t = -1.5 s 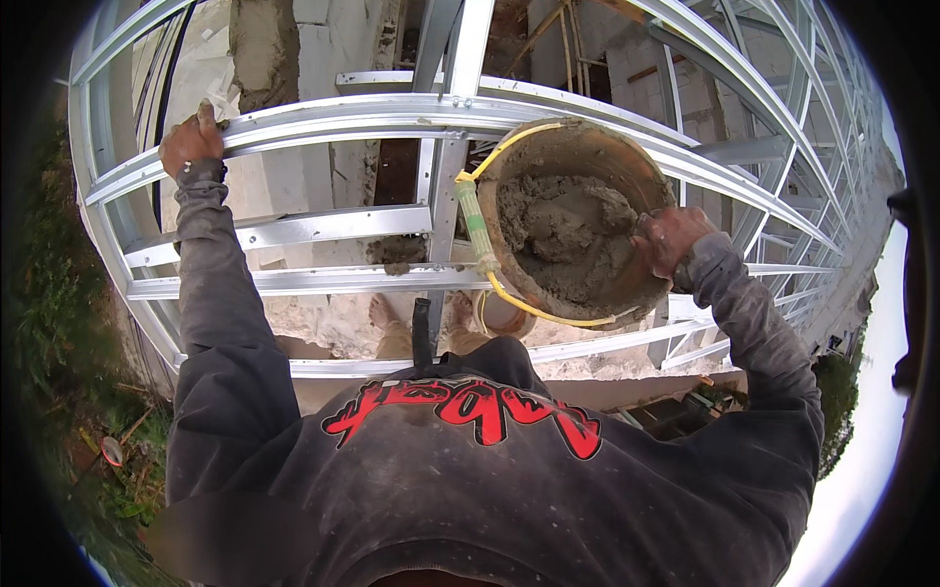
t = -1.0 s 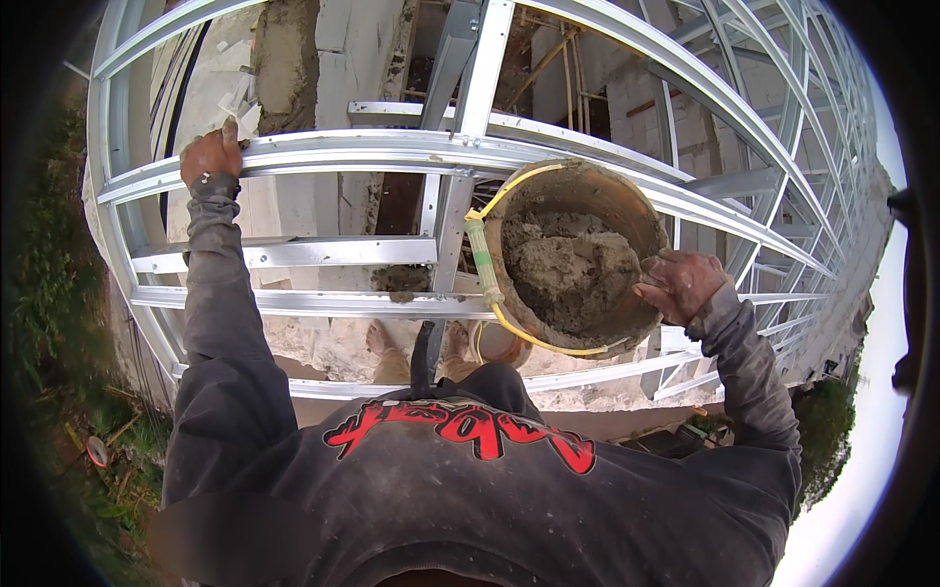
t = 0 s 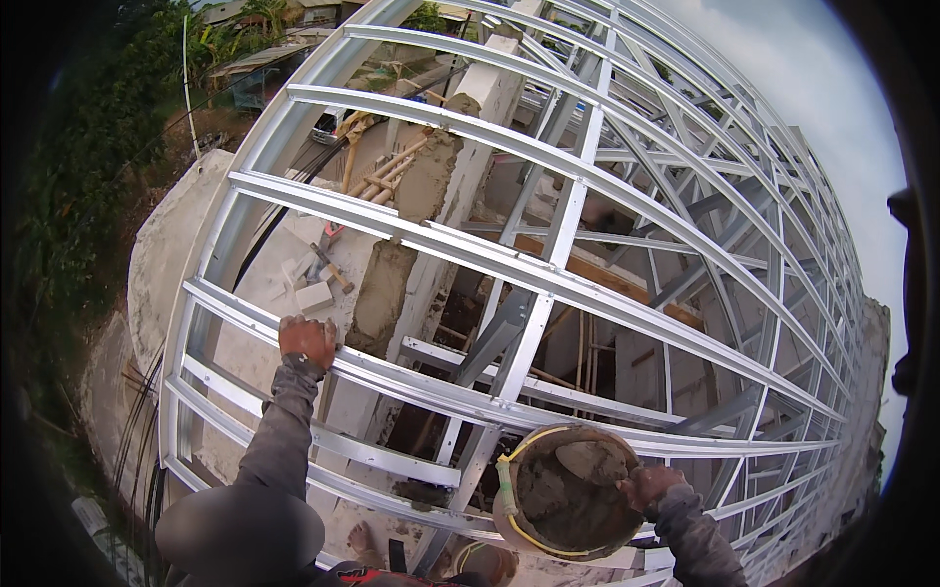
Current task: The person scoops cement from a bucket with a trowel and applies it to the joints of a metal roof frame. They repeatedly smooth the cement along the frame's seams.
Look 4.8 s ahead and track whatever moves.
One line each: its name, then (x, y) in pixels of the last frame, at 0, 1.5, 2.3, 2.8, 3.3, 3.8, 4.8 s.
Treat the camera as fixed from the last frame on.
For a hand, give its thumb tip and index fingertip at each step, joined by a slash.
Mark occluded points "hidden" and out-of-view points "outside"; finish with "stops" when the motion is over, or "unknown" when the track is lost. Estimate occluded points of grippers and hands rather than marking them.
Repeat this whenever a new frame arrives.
cement trowel with wooden handle: (608, 471) (543, 328) (526, 97) (490, 105) (622, 440) (615, 488) (580, 524)
left hand: (331, 324)/(316, 335) (334, 325)/(324, 335) (341, 333)/(336, 338) (338, 334)/(334, 338) (334, 325)/(321, 334) (319, 309)/(304, 317) (320, 310)/(307, 322)
right hand: (614, 493)/(628, 493) (582, 382)/(552, 363) (517, 89)/(517, 96) (501, 90)/(498, 100) (648, 480)/(653, 475) (631, 499)/(643, 490) (602, 534)/(620, 533)

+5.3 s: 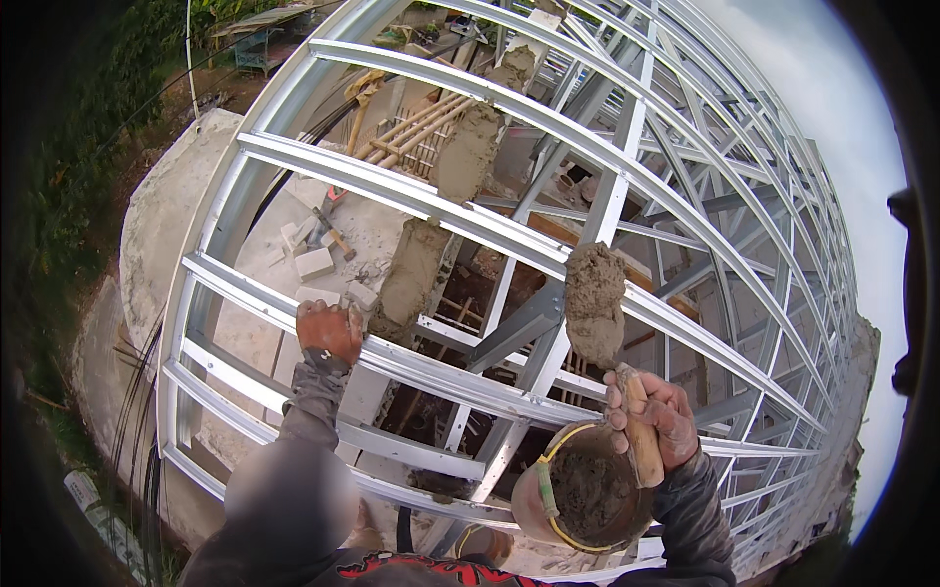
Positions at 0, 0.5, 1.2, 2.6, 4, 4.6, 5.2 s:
cement trowel with wooden handle: (607, 349) (521, 74) (541, 83) (541, 82) (558, 210) (534, 151) (519, 175)
right hand: (645, 406)/(616, 380) (522, 76)/(519, 68) (569, 82)/(575, 100) (557, 85)/(572, 94) (555, 192)/(552, 200) (527, 146)/(531, 142) (512, 168)/(516, 170)

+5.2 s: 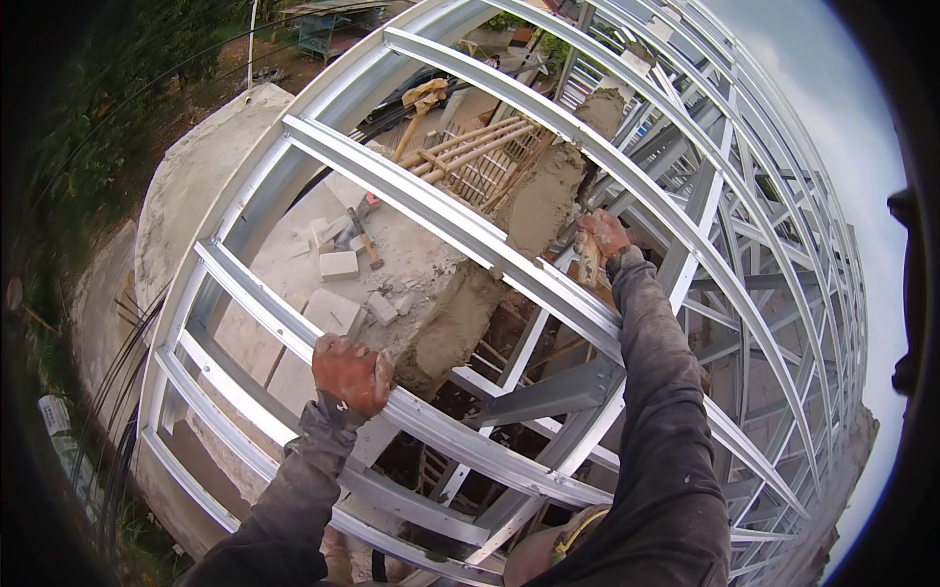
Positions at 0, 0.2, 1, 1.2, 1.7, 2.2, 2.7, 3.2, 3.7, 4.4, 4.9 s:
cement trowel with wooden handle: (583, 227) (569, 243) (604, 228) (585, 224) (622, 263) (678, 528) (651, 574) (672, 566) (630, 559) (611, 560) (618, 539)
left hand: (382, 361)/(374, 365) (382, 362)/(375, 364) (381, 359)/(370, 358) (382, 357)/(372, 354) (387, 356)/(375, 358) (386, 348)/(369, 349) (371, 328)/(354, 327) (549, 553)/(534, 518) (547, 567)/(534, 537) (545, 572)/(534, 540) (560, 550)/(546, 535)
right hand: (578, 219)/(581, 221) (562, 242)/(563, 244) (598, 255)/(604, 253) (588, 259)/(596, 251) (616, 253)/(619, 263) (671, 569)/(671, 575) outside outside (652, 576)/(663, 568) (629, 568)/(629, 553) (621, 557)/(631, 548)

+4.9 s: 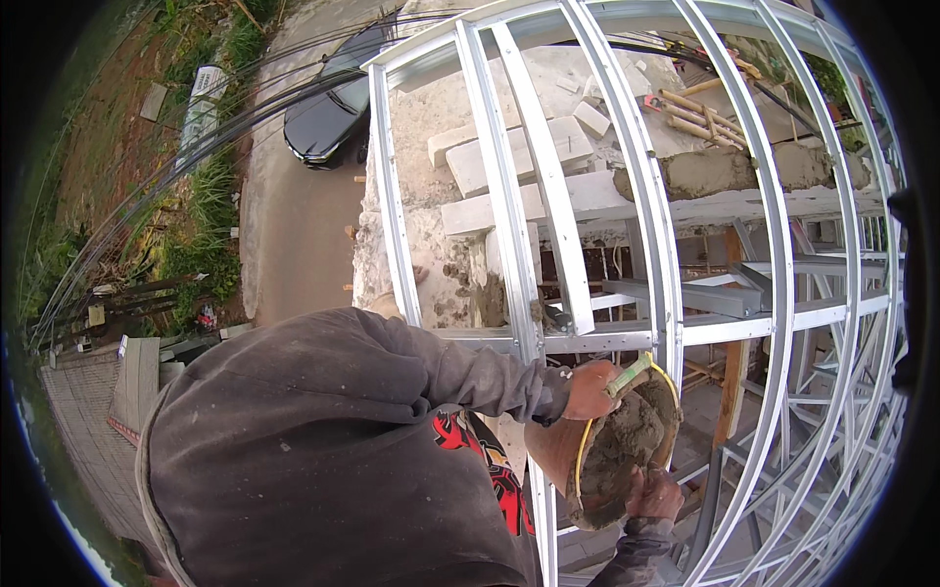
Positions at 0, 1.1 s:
cement trowel with wooden handle: (640, 455) (586, 469)
right hand: (625, 474)/(635, 476) (586, 484)/(591, 488)

